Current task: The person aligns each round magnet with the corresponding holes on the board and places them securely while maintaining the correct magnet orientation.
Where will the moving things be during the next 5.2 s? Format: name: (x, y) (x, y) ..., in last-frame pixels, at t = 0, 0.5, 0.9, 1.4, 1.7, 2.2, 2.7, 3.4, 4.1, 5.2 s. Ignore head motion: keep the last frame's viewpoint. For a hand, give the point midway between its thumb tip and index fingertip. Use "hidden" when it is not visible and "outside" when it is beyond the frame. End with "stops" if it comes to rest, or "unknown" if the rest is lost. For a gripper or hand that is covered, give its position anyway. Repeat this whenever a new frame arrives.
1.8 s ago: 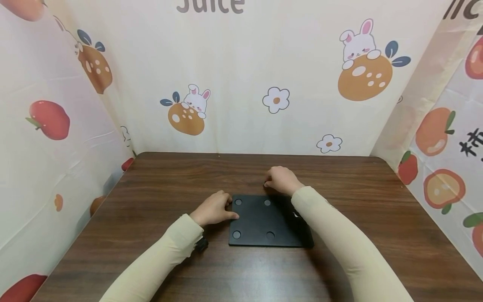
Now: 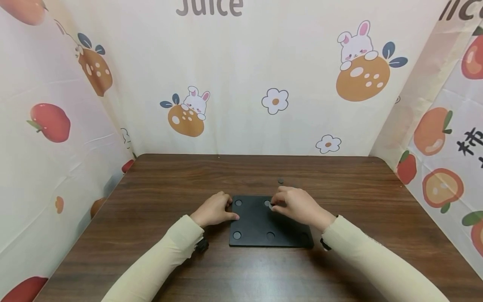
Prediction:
small round black magnet: (270, 205) (269, 214) (269, 224) (269, 233) stops
right hand: (272, 211) (271, 220) (271, 227) (270, 236) (270, 239) (270, 239) (270, 239) (270, 239) (271, 229) (284, 179)

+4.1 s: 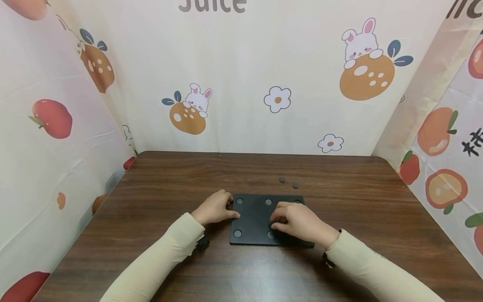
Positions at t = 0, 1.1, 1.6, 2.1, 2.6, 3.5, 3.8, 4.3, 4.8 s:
right hand: (272, 228) (286, 178) (285, 174) (285, 178) (284, 181) (283, 181) (283, 182) (285, 182) (289, 182)

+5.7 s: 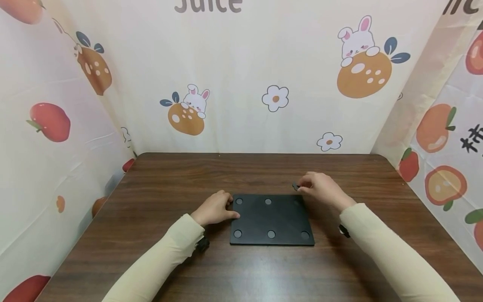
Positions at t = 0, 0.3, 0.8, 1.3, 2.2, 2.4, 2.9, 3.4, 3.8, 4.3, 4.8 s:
small round black magnet: (297, 188) (297, 193) (298, 199) stops
right hand: (299, 190) (300, 195) (301, 202) (299, 203) (299, 203) (299, 203) (298, 201) (298, 188) (295, 183) stops

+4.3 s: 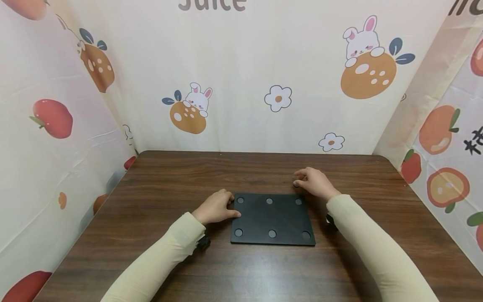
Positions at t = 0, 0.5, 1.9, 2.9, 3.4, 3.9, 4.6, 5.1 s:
small round black magnet: (296, 185) (296, 185) (296, 185) (298, 187) (300, 190) (304, 196) (307, 211) (305, 226)
right hand: (296, 179) (295, 181) (297, 186) (300, 188) (302, 191) (306, 198) (310, 216) (308, 231)

